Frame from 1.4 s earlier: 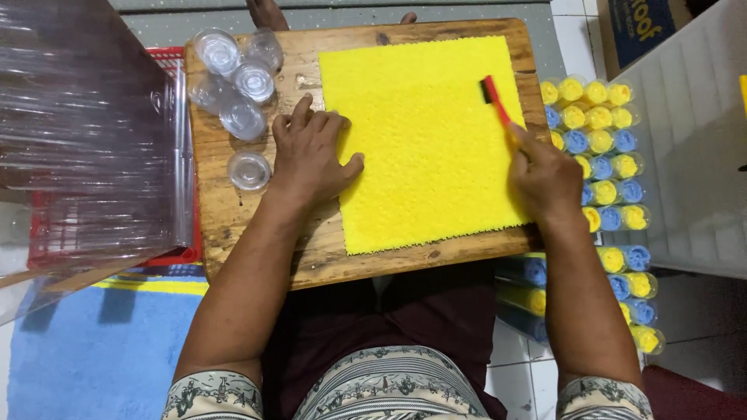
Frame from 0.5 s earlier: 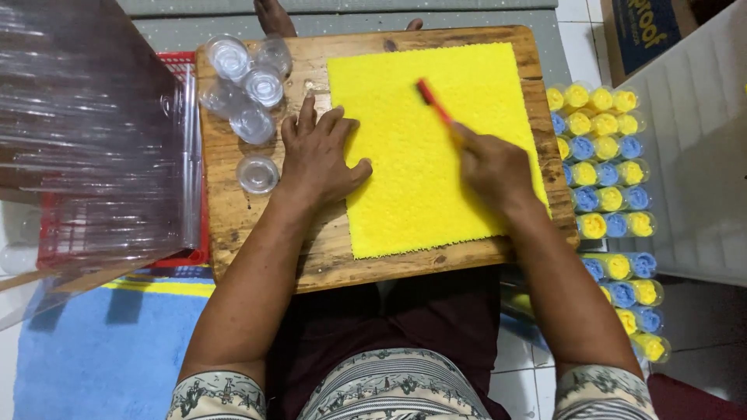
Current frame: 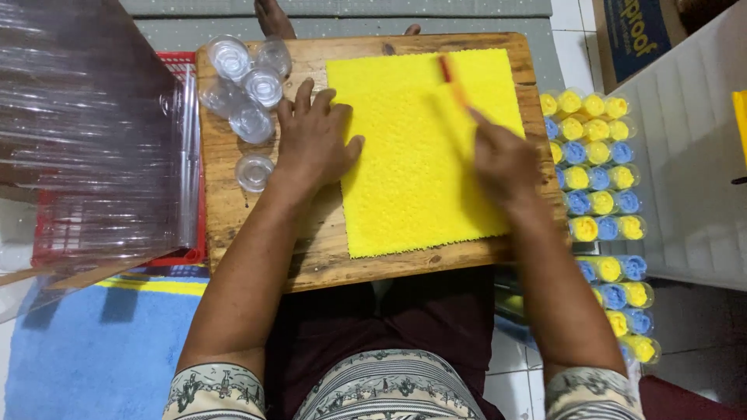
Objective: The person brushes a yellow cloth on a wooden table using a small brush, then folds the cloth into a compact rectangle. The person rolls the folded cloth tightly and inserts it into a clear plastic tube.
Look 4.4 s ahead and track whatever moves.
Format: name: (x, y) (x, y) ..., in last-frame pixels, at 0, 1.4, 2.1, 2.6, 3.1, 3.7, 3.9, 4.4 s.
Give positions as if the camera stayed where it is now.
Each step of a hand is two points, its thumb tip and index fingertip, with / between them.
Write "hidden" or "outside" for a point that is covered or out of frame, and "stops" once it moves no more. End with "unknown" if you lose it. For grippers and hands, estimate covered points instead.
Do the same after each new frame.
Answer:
small red brush: (458, 91) (374, 94) (431, 69) (440, 79) (533, 81) (338, 243) (292, 283) (333, 286)
left hand: (357, 142)/(347, 112) (363, 145)/(352, 107) (370, 137)/(357, 91) (372, 135)/(349, 90) (377, 136)/(350, 91) (349, 210)/(341, 173) (327, 219)/(326, 202) (321, 223)/(320, 209)
right hand: (479, 131)/(470, 110) (406, 137)/(388, 116) (452, 116)/(439, 90) (457, 127)/(442, 102) (544, 109)/(531, 86) (389, 239)/(380, 235) (341, 271)/(328, 251) (348, 292)/(347, 276)

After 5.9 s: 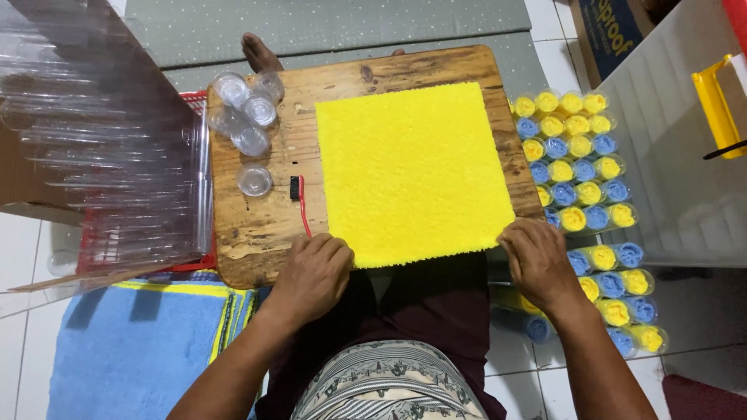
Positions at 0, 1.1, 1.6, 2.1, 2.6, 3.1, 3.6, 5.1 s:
yellow cloth: (413, 175) (408, 149) (409, 130) (410, 133) (411, 130) (365, 151) (389, 161) (383, 143)
left hand: (348, 268)/(345, 262) (336, 185)/(317, 208) (319, 97)/(326, 90) (334, 106)/(331, 100) (319, 89)/(325, 84) (358, 41)/(374, 34) (402, 78)/(406, 50) (426, 164)/(446, 159)
right hand: (502, 245)/(504, 242) (516, 176)/(510, 163) (467, 79)/(467, 76) (469, 88)/(471, 84) (521, 147)/(524, 144) (410, 222)/(405, 217) (434, 212)/(433, 205) (430, 234)/(426, 224)

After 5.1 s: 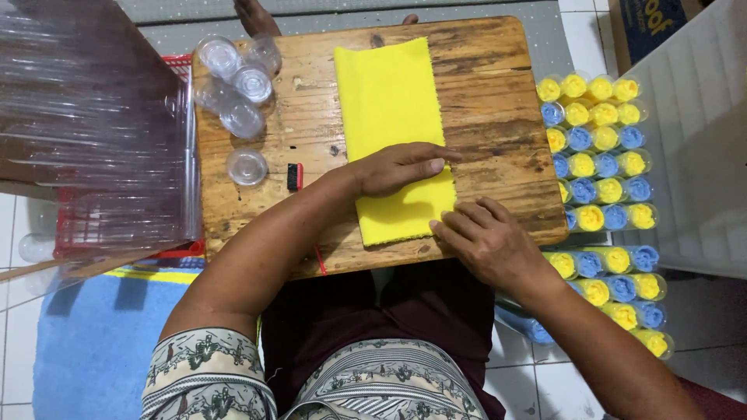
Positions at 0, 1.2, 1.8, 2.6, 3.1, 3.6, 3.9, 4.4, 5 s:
yellow cloth: (393, 134) (384, 115) (387, 110) (387, 107) (391, 139) stops
left hand: (444, 165)/(465, 157) (376, 207)/(374, 121) (360, 103)/(355, 83) (361, 100)/(366, 91) (389, 257)/(392, 222) (420, 234)/(417, 218) (425, 239)/(415, 220) (437, 198)/(440, 194) (441, 186)/(452, 179)
right hand: (440, 240)/(437, 229) (440, 110)/(413, 99) (421, 103)/(425, 77) (421, 102)/(432, 95) (455, 227)/(457, 211) (440, 235)/(444, 228) (458, 223)/(457, 221) (440, 237)/(434, 230) (447, 236)/(436, 222)

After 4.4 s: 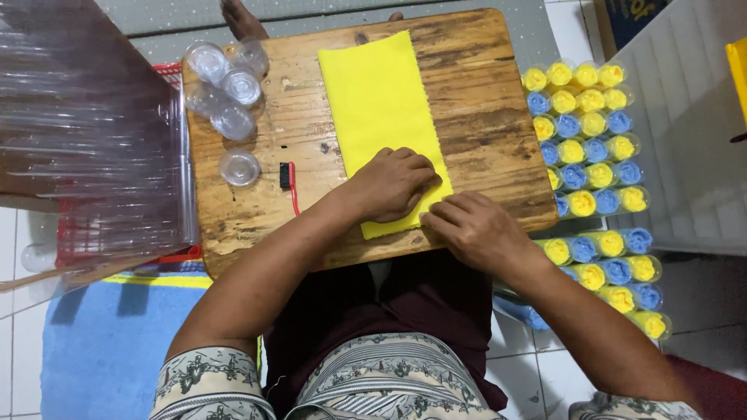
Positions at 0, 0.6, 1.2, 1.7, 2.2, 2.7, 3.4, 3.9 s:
yellow cloth: (383, 128) (379, 124) (371, 108) (371, 93) (377, 87) (374, 89) (353, 83) (340, 107)
left hand: (428, 188)/(432, 184) (430, 174)/(442, 168) (413, 126)/(435, 132) (352, 98)/(340, 85) (368, 109)/(376, 87) (382, 133)/(376, 102) (382, 137)/(365, 96) (374, 167)/(365, 115)
right hand: (432, 226)/(426, 219) (439, 224)/(428, 211) (440, 168)/(425, 160) (395, 69)/(391, 63) (397, 76)/(400, 71) (408, 75)/(407, 69) (371, 112)/(378, 83) (388, 89)/(387, 62)

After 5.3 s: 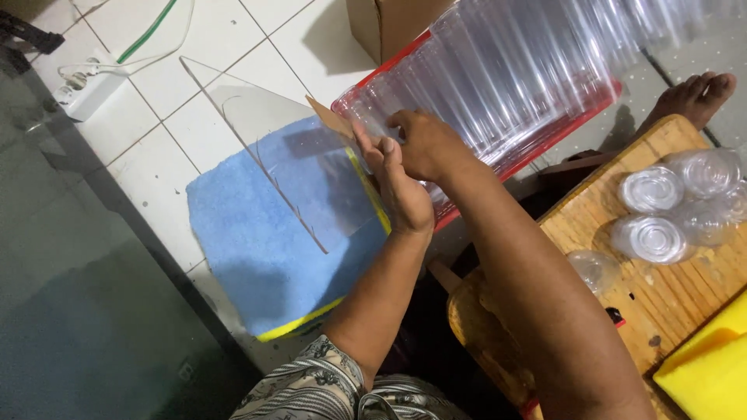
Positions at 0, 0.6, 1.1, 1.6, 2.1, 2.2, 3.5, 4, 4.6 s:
clear plastic tube: hidden hidden hidden hidden hidden hidden (482, 182) (476, 204) (483, 216)
left hand: (390, 128)/(352, 110) (397, 137)/(349, 121) (417, 145)/(368, 122) (473, 209)/(478, 206) (493, 199)/(490, 204) (495, 200)/(492, 203) (469, 149)/(454, 134) (420, 180)/(393, 148) (442, 191)/(399, 149)
right hand: (380, 148)/(389, 129) (390, 145)/(392, 124) (396, 143)/(405, 109) (394, 122)/(389, 113) (356, 131)/(359, 129) (353, 139)/(353, 137) (476, 138)/(475, 110) (408, 161)/(408, 116) (465, 220)/(489, 137)

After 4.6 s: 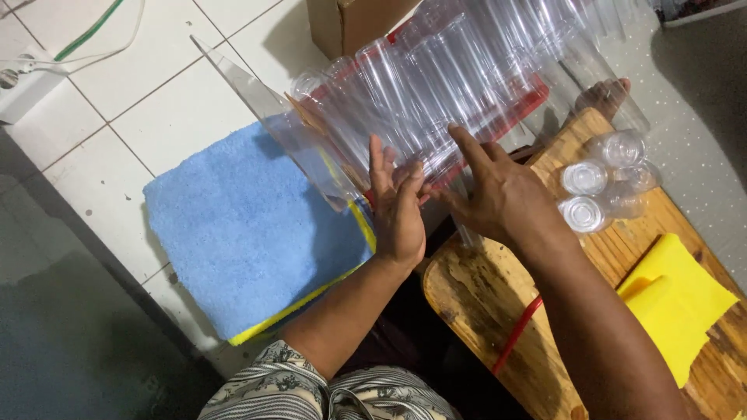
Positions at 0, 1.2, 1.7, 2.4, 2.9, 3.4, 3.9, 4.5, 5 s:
yellow cloth: (676, 303) (676, 303) (676, 303) (676, 303) (676, 303) (676, 303) (667, 309) (647, 299) (641, 305)
clear plastic tube: (449, 192) (418, 199) (439, 215) (597, 345) (569, 327) (563, 321) (544, 315) stops
left hand: (415, 171)/(373, 139) (415, 224)/(384, 182) (446, 233)/(405, 174) (654, 411)/(632, 294) (622, 379)/(622, 329) (620, 364)/(628, 328) (654, 378)/(685, 367) (658, 353)/(667, 320) (643, 310)/(645, 309)
right hand: (436, 196)/(451, 124) (394, 145)/(412, 91) (449, 191)/(477, 119) outside/(671, 408) (564, 401)/(623, 372) (618, 395)/(653, 370) (630, 369)/(652, 347) (662, 353)/(662, 329) (706, 299)/(714, 276)

